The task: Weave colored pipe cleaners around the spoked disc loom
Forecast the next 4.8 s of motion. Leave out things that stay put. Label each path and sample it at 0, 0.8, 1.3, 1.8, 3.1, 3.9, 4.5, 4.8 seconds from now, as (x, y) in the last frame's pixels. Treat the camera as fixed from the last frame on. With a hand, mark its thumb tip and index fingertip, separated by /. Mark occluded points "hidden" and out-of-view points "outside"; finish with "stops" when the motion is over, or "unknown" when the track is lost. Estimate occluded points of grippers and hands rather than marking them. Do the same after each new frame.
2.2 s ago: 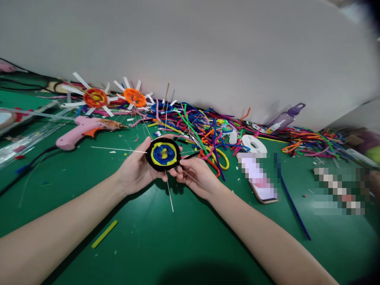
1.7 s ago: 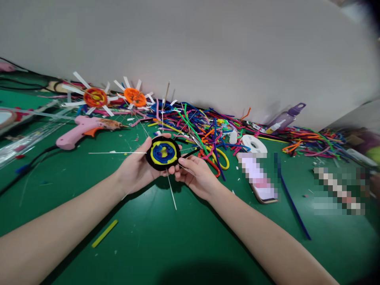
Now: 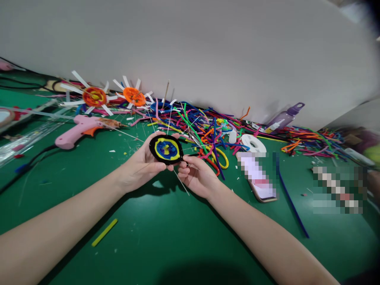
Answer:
left hand: (170, 165)/(166, 136) (170, 162)/(165, 133) (172, 163)/(166, 135) (169, 161)/(165, 132) (173, 165)/(166, 129) (176, 163)/(169, 132) (176, 167)/(171, 135) (177, 166)/(172, 134)
right hand: (184, 157)/(185, 161) (183, 153)/(182, 160) (182, 154)/(182, 158) (181, 154)/(181, 156) (179, 158)/(181, 156) (179, 158)/(179, 157) (177, 156)/(178, 165) (177, 156)/(178, 168)

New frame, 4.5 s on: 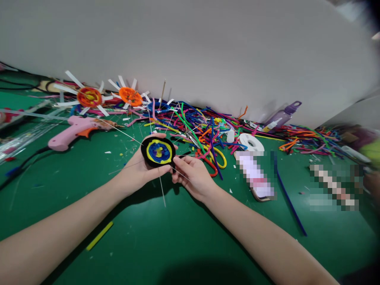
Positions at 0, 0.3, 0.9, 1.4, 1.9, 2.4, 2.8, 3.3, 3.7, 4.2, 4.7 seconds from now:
left hand: (172, 168)/(167, 135) (173, 167)/(168, 134) (173, 165)/(163, 139) (173, 165)/(161, 140) (169, 165)/(162, 132) (155, 146)/(165, 140) (156, 149)/(167, 140) (158, 149)/(166, 142) (157, 147)/(167, 143) (154, 144)/(169, 145) (154, 141)/(175, 151)
right hand: (173, 157)/(175, 165) (173, 157)/(174, 169) (173, 161)/(175, 165) (171, 160)/(175, 165) (178, 155)/(182, 163) (178, 155)/(182, 163) (176, 156)/(182, 164) (177, 154)/(180, 159) (179, 154)/(181, 157) (179, 159)/(176, 161) (183, 171)/(172, 168)

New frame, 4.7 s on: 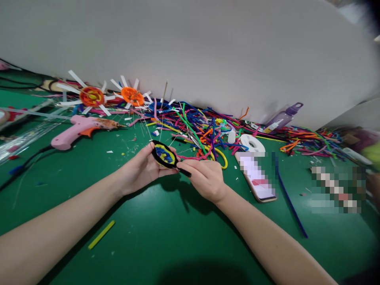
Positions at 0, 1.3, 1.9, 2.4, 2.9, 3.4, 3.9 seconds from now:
spoked disc loom woven with black, yellow and blue pipe cleaners: (164, 154) (164, 153) (162, 151) (159, 144) (164, 150) stops
left hand: (156, 141)/(176, 151) (154, 140)/(177, 150) (151, 137)/(171, 147) (150, 139)/(168, 135) (155, 148)/(171, 135) (154, 145)/(172, 137) (153, 144)/(171, 145)
right hand: (184, 172)/(174, 168) (181, 169)/(179, 163) (181, 172)/(173, 169) (184, 150)/(178, 161) (182, 155)/(178, 166) (180, 155)/(182, 162) (181, 167)/(177, 168)

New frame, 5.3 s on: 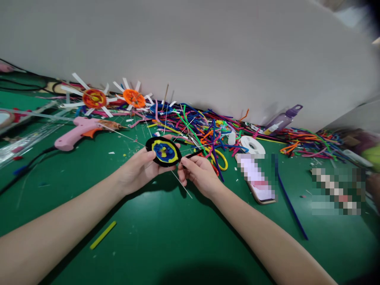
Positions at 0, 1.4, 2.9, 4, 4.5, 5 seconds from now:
left hand: (157, 151)/(169, 134) (155, 147)/(166, 131) (156, 143)/(171, 148) (167, 163)/(171, 139) (167, 165)/(171, 141) (168, 163)/(171, 143)
right hand: (181, 157)/(179, 170) (184, 155)/(177, 166) (184, 161)/(180, 160) (194, 146)/(185, 161) (190, 150)/(186, 160) (190, 152)/(187, 155)

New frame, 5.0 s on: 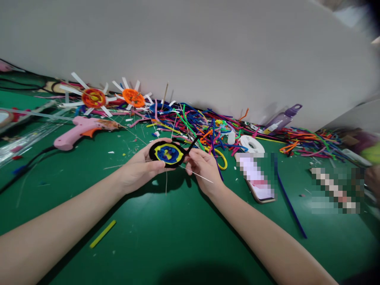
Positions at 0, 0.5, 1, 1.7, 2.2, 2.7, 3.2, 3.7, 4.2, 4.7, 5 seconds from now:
spoked disc loom woven with black, yellow and blue pipe cleaners: (167, 153) (167, 151) (165, 151) (163, 150) (163, 148) (164, 151) (164, 152) (163, 151) (164, 152) (166, 157) (169, 164)
left hand: (167, 162)/(170, 142) (160, 149)/(173, 145) (157, 141)/(177, 145) (157, 140)/(174, 141) (159, 148)/(168, 134) (159, 147)/(172, 135) (159, 148)/(172, 136) (159, 146)/(172, 136) (160, 145)/(174, 140) (166, 150)/(179, 150) (169, 160)/(183, 159)
right hand: (189, 152)/(187, 154) (188, 154)/(182, 156) (184, 161)/(176, 158) (179, 167)/(172, 159) (187, 151)/(187, 158) (179, 161)/(185, 170) (185, 156)/(183, 174) (183, 163)/(183, 170) (180, 167)/(179, 175) (175, 175)/(177, 178) (175, 180)/(174, 182)

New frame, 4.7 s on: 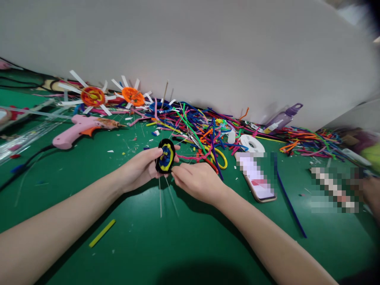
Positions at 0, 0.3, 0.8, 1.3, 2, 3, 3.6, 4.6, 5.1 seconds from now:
spoked disc loom woven with black, yellow and blue pipe cleaners: (166, 156) (168, 163) (163, 156) (156, 148) (159, 149) (161, 151) (161, 150) (145, 141) (142, 140)
scissors with red and yellow handles: (207, 155) (207, 155) (207, 155) (207, 155) (207, 155) (207, 155) (202, 153) (206, 128) (210, 126)
left hand: (165, 149)/(179, 149) (168, 159)/(182, 158) (160, 147)/(177, 150) (153, 138)/(170, 140) (156, 140)/(172, 141) (158, 141)/(174, 143) (158, 141)/(173, 143) (138, 129)/(162, 133) (135, 133)/(152, 130)
right hand: (175, 174)/(177, 177) (174, 180)/(174, 181) (172, 176)/(172, 168) (203, 155)/(200, 154) (210, 146)/(214, 152) (206, 146)/(212, 135) (212, 156)/(211, 153) (214, 132)/(205, 139) (204, 135)/(217, 132)

